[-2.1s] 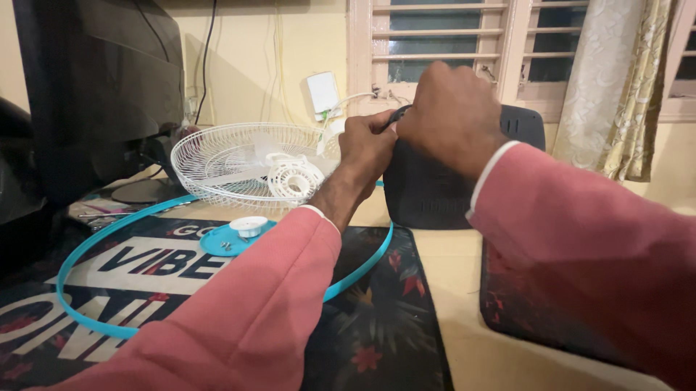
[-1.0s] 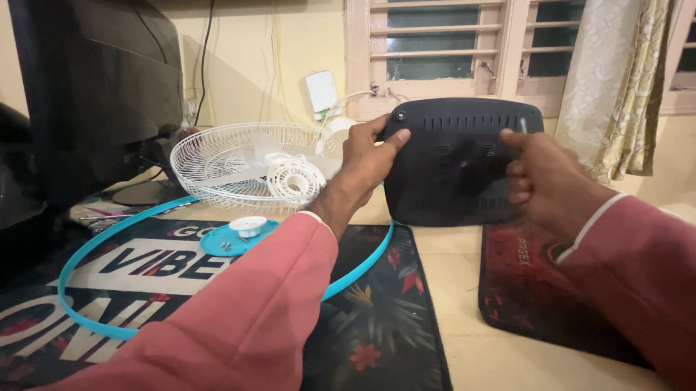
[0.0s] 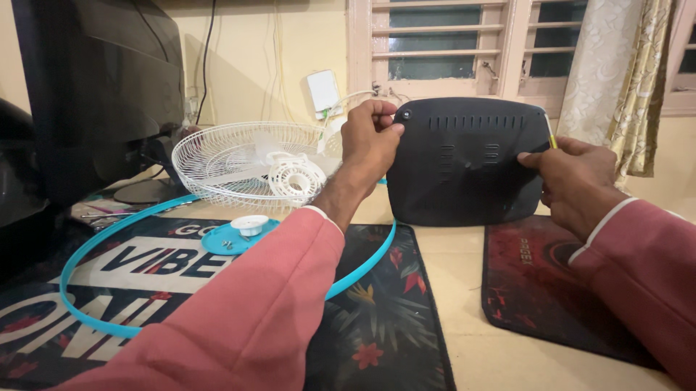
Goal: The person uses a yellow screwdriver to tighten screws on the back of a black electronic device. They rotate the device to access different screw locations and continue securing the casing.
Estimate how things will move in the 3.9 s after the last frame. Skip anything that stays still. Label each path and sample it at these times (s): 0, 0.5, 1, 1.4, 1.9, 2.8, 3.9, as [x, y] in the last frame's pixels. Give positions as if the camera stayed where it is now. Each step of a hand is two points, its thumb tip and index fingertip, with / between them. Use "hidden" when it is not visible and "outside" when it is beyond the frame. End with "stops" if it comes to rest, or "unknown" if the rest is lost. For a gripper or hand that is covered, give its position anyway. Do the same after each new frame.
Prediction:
yellow screwdriver: [552, 139] [540, 134] [476, 212] [508, 231] [544, 245] stops
screw with black rubber foot: hidden [321, 226] [321, 226] [330, 212] [466, 173] hidden hidden
left hand: [400, 128]/[395, 111] [369, 160]/[360, 155] [321, 219]/[334, 212] [330, 214]/[339, 214] [460, 167]/[468, 166] [490, 200]/[484, 196] [441, 180]/[399, 169]
right hand: [523, 158]/[537, 142] [527, 155]/[545, 151] [474, 235]/[483, 230] [480, 238]/[492, 240] [497, 186]/[487, 167] [543, 205]/[540, 208] [536, 214]/[539, 214]

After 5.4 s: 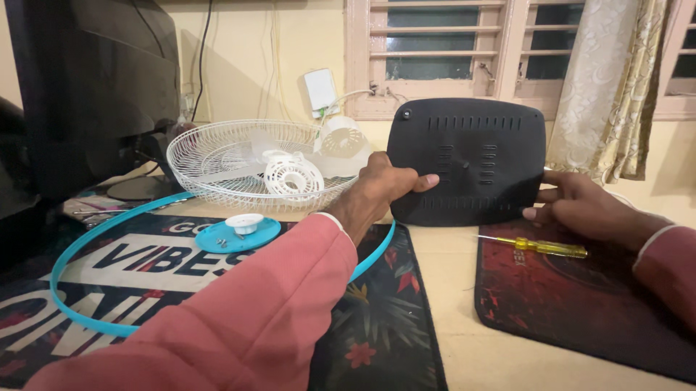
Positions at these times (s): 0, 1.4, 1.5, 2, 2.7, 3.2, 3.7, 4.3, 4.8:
yellow screwdriver: [537, 245] [554, 229] [557, 230] [561, 236] [545, 224] [535, 220] [539, 224] [526, 214] [525, 213]
left hand: [433, 180]/[397, 171] [426, 170]/[389, 176] stops
right hand: [530, 210]/[515, 183] [553, 228]/[572, 235] [555, 230]/[572, 235] [551, 230]/[569, 239] [544, 230]/[564, 229] [537, 224]/[569, 241] [535, 217]/[558, 247] [529, 208]/[552, 217] [531, 223]/[540, 237]

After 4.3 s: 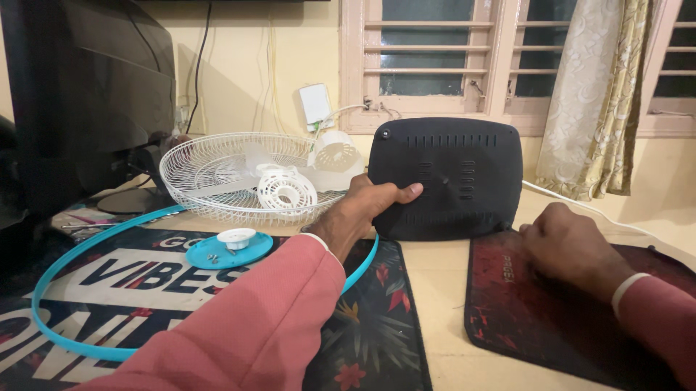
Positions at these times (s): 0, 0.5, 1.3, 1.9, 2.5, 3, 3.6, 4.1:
left hand: [418, 188]/[397, 190] [419, 188]/[395, 189] [415, 189]/[398, 190] [417, 188]/[394, 192] [417, 188]/[393, 190] [417, 189]/[395, 190] [416, 191]/[392, 197] [413, 185]/[355, 184]
right hand: [521, 225]/[543, 234] [523, 241]/[531, 254] [515, 235]/[538, 251] [516, 234]/[533, 258] [525, 222]/[531, 243] [513, 235]/[532, 250] [530, 223]/[534, 244] [533, 239]/[546, 256]

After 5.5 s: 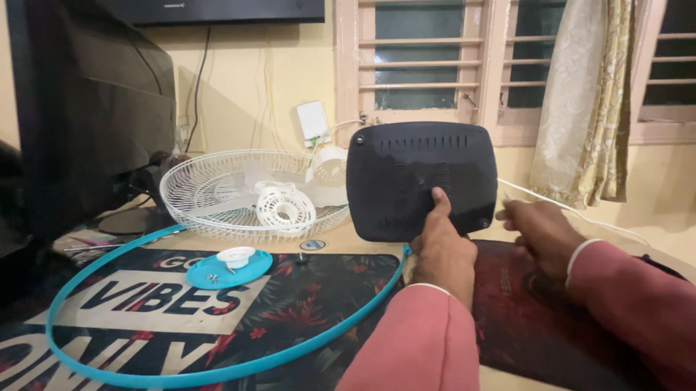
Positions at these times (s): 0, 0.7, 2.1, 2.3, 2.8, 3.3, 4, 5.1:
yellow screwdriver: [508, 200] [499, 237] [492, 227] [497, 230] [507, 237] [502, 235] [495, 232] [498, 227]
left hand: [463, 206]/[439, 218] [434, 216]/[435, 235] [455, 216]/[432, 236] stops
right hand: [504, 201]/[497, 217] [502, 242]/[503, 253] [493, 232]/[508, 237] [500, 232]/[516, 239] [500, 229]/[513, 239] [493, 233]/[510, 236] [503, 233]/[492, 227] [521, 223]/[532, 220]

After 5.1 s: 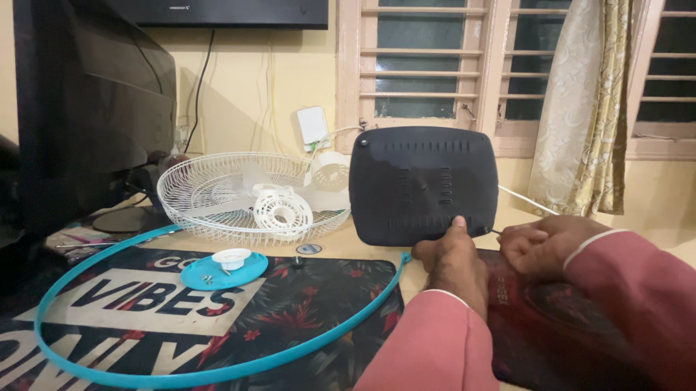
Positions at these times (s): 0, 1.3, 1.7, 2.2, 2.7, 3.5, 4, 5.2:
black plastic fan base: [423, 186] [428, 186] [419, 189] [433, 188] [444, 197] [454, 200] [454, 199] [445, 210]
yellow screwdriver: [498, 232] hidden hidden [528, 202] [536, 206] [533, 215] [532, 212] [414, 161]
left hand: [460, 220]/[436, 246] [461, 224]/[436, 249] [461, 226]/[446, 242] [462, 235]/[468, 239] [410, 252]/[409, 258] [407, 159]/[393, 139] [406, 157]/[391, 141] [393, 157]/[391, 147]
right hand: [521, 228]/[532, 226] [530, 220]/[540, 233] [500, 207]/[527, 210] [489, 208]/[505, 219] [500, 214]/[512, 226] [502, 232]/[511, 238] [498, 226]/[510, 235] [417, 163]/[426, 165]

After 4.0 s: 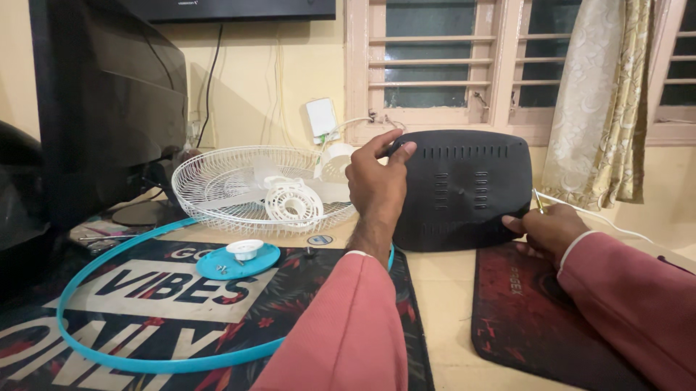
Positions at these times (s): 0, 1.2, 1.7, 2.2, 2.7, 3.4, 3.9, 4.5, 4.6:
black plastic fan base: [460, 190] [451, 202] [448, 203] [441, 206] [433, 211] [435, 199] stops
yellow screwdriver: [539, 203] [418, 152] [414, 152] [420, 155] [410, 153] hidden hidden hidden hidden
left hand: [411, 149]/[396, 134] [398, 149]/[396, 139] [396, 149]/[393, 138] stops
right hand: [505, 218]/[517, 227] [422, 155]/[431, 157] [420, 154]/[428, 153] [416, 155]/[423, 153] [412, 160]/[420, 156] [412, 134]/[434, 128] [401, 156]/[424, 153] [392, 157]/[419, 132] [401, 151]/[430, 148]

